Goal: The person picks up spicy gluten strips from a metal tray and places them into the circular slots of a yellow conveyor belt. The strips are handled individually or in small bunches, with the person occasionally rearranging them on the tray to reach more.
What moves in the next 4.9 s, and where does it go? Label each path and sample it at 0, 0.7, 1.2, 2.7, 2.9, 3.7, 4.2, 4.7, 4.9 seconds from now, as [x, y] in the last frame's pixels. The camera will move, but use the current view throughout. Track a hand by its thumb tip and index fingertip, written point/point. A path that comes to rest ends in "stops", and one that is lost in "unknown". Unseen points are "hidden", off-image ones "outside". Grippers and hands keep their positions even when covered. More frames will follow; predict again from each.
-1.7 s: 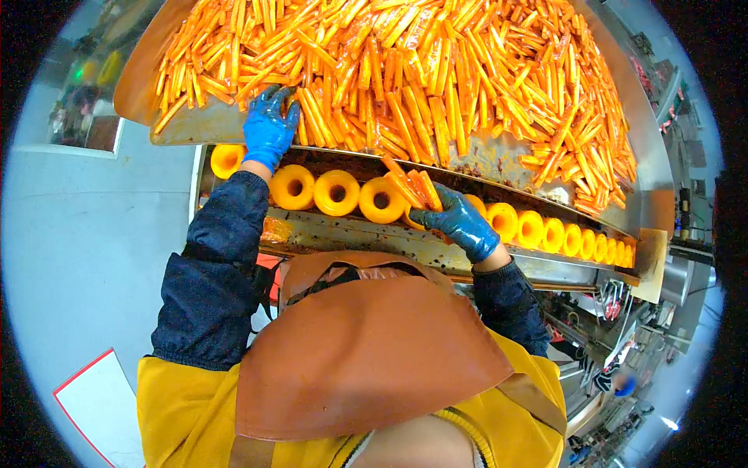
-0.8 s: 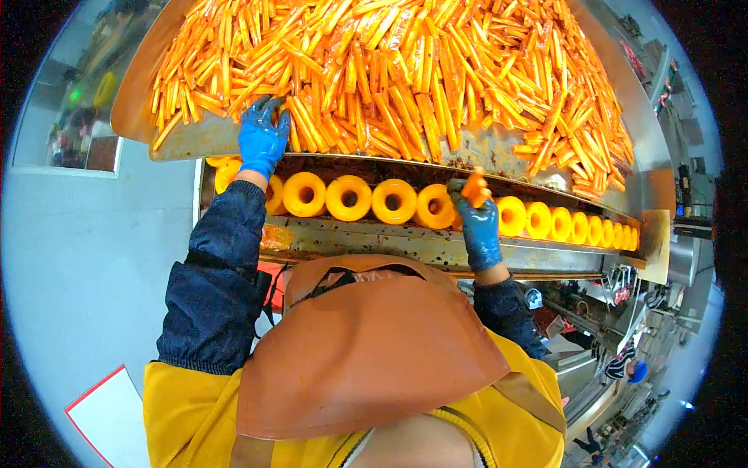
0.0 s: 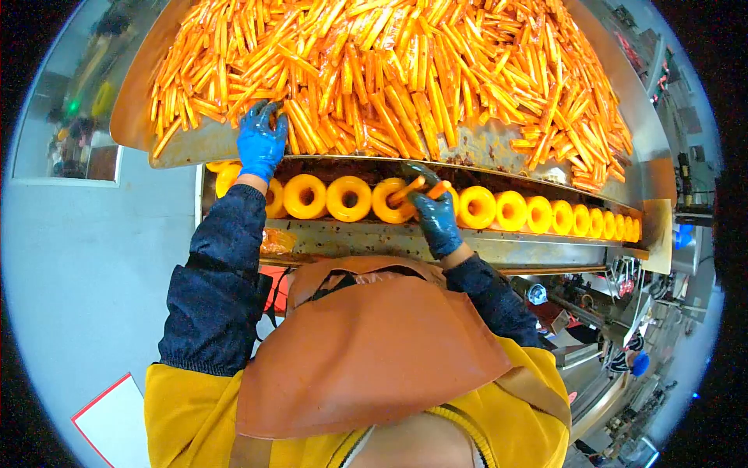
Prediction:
bunch of spicy gluten strips: hidden hidden hidden [467, 197] [445, 196] [487, 204] hidden hidden hidden
spicy gluten strip: hidden hidden hidden hidden hidden [457, 252] [480, 230] [500, 208] hidden
bunch of spicy gluten strips: hidden hidden hidden hidden hidden hidden [381, 126] [414, 112] [427, 151]
left hand: [283, 116]/[275, 105] [284, 116]/[274, 105] [282, 118]/[275, 106] [283, 117]/[276, 105] [281, 117]/[274, 105] [281, 117]/[275, 105] [366, 134]/[385, 117] [423, 123]/[421, 107] [437, 170]/[438, 167]
right hand: [406, 201]/[403, 184] [376, 183]/[384, 161] [365, 129]/[364, 118] [452, 193]/[454, 184] [436, 198]/[442, 187] [467, 194]/[472, 182] [449, 251]/[448, 246] [489, 211]/[499, 199] [484, 205]/[496, 187]

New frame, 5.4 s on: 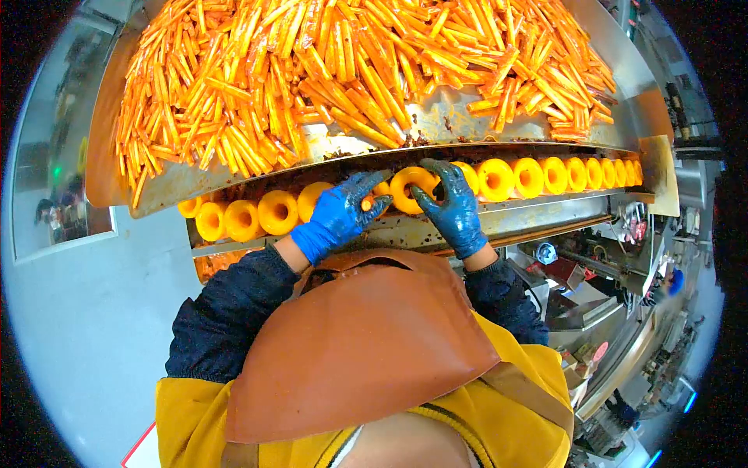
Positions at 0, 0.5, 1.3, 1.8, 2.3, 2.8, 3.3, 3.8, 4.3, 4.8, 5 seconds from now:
bunch of spicy gluten strips: hidden hidden [338, 51] [274, 110] [279, 186] [294, 195] [309, 193] [319, 190] [334, 185] [339, 186] [335, 175]
bunch of spicy gluten strips: hidden hidden [454, 80] [517, 109] [437, 186] [460, 186] [471, 192] [469, 183] hidden hidden hidden
left hand: [383, 196]/[383, 180] [363, 196]/[364, 171] [345, 65]/[335, 48] [266, 122]/[253, 86] [273, 187]/[265, 158] [286, 201]/[275, 167] [300, 178]/[304, 165] [320, 179]/[324, 167] [352, 195]/[354, 178] [352, 189]/[357, 180] [358, 175]/[358, 159]
right hand: [416, 191]/[427, 169] [509, 119]/[499, 94] [464, 94]/[463, 74] [522, 98]/[519, 94] [434, 184]/[433, 177] [451, 183]/[459, 179] [461, 180]/[463, 172] [441, 174]/[445, 165] [379, 209]/[379, 192] [371, 217]/[370, 189] [422, 188]/[428, 175]

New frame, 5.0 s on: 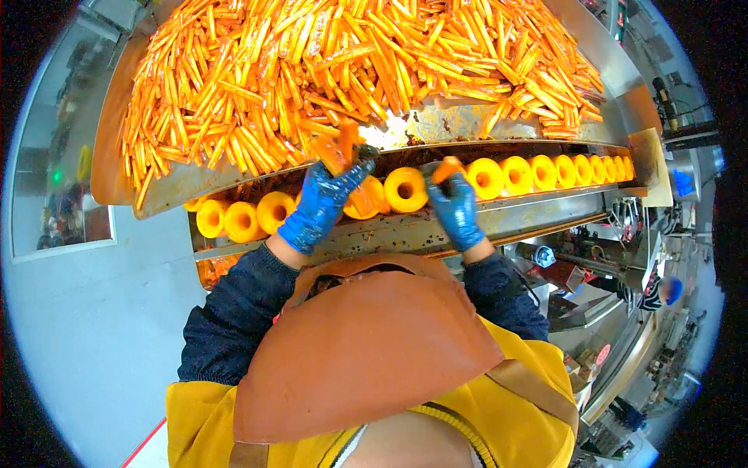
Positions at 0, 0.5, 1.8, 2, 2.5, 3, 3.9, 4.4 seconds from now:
bunch of spicy gluten strips: [346, 166] [357, 162] [343, 132] hidden hidden hidden hidden hidden
bunch of spicy gluten strips: hidden hidden [514, 102] [487, 96] [452, 106] [430, 180] [345, 191] [336, 189]
bunch of spicy gluten strips: hidden hidden hidden hidden [338, 78] [263, 150] [245, 207] [250, 205]
left hand: [368, 165]/[367, 152] [371, 160]/[376, 156] [333, 150]/[341, 118] [336, 119]/[369, 95] [342, 92]/[341, 74] [273, 134]/[270, 120] [253, 196]/[252, 185] [264, 203]/[266, 193]
right hand: [425, 184]/[430, 172] [489, 165]/[495, 152] [532, 104]/[523, 89] [512, 97]/[504, 84] [469, 113]/[467, 91] [423, 177]/[422, 169] [329, 197]/[328, 172] [323, 209]/[323, 192]

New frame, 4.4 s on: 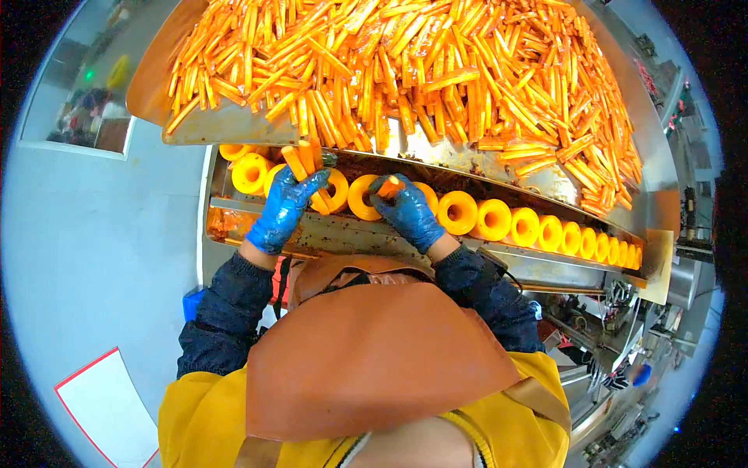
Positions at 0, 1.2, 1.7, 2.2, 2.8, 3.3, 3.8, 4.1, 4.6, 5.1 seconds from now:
bunch of spicy gluten strips: hidden [455, 51] [466, 84] [395, 194] [371, 170] hidden hidden hidden hidden hidden
bunch of spicy gluten strips: hidden hidden hidden hidden hidden hidden [347, 103] [427, 107] [396, 177] [362, 182]
left hand: [327, 177]/[328, 167] [276, 103]/[272, 95] stops
right hand: [372, 202]/[377, 185] [444, 63]/[458, 63] [452, 94]/[455, 91] [387, 197]/[389, 190] [345, 171]/[347, 167] [320, 117]/[325, 95] [353, 128]/[363, 110] [410, 99]/[410, 90] [371, 176]/[371, 167] [352, 189]/[357, 184]

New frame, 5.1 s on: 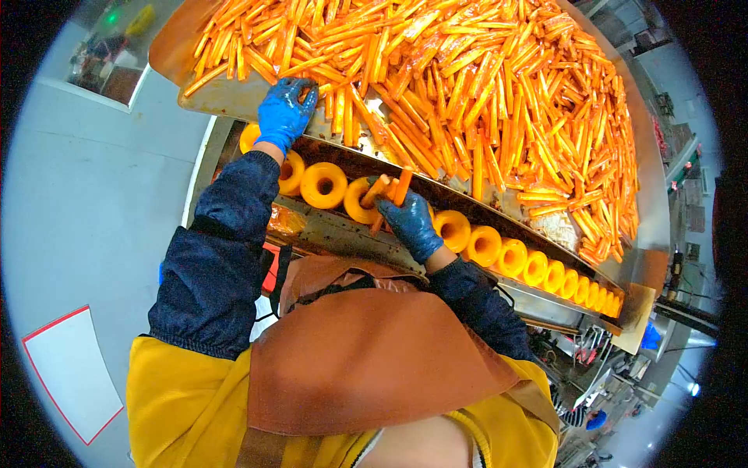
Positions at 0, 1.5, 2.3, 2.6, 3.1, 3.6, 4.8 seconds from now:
bunch of spicy gluten strips: hidden [390, 112] [382, 189] [372, 191] [390, 175] [384, 170] [344, 168]
right hand: [377, 200]/[381, 195] [402, 130]/[406, 119] [369, 198]/[368, 182] [381, 196]/[379, 176] [364, 183]/[360, 173] [352, 171]/[351, 163] [322, 174]/[335, 165]

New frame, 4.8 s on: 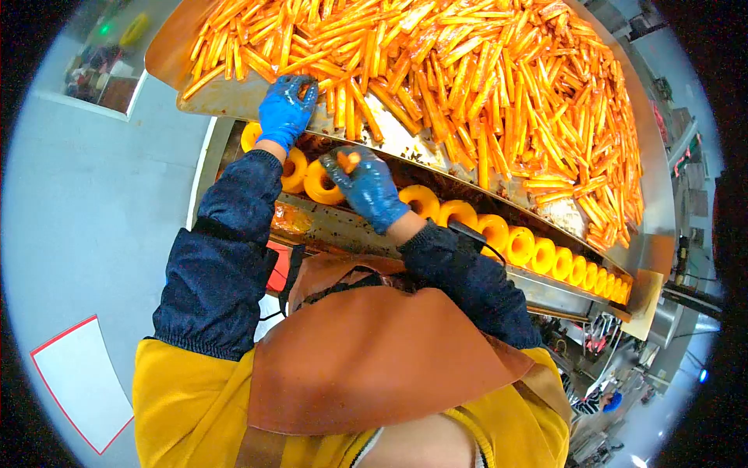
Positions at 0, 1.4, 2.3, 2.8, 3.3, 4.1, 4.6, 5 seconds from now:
bunch of spicy gluten strips: hidden hidden hidden [483, 109] [430, 113] [386, 166] [380, 173] [391, 181]
bunch of spicy gluten strips: hidden hidden [530, 173] [525, 173] [533, 212] [519, 230] [490, 223] [451, 220]
left hand: [315, 87]/[308, 80] [307, 87]/[305, 79] [466, 141]/[497, 107] [487, 119]/[492, 105] [409, 82]/[411, 76] [375, 149]/[377, 138] [370, 154]/[370, 146] [385, 167]/[386, 154]

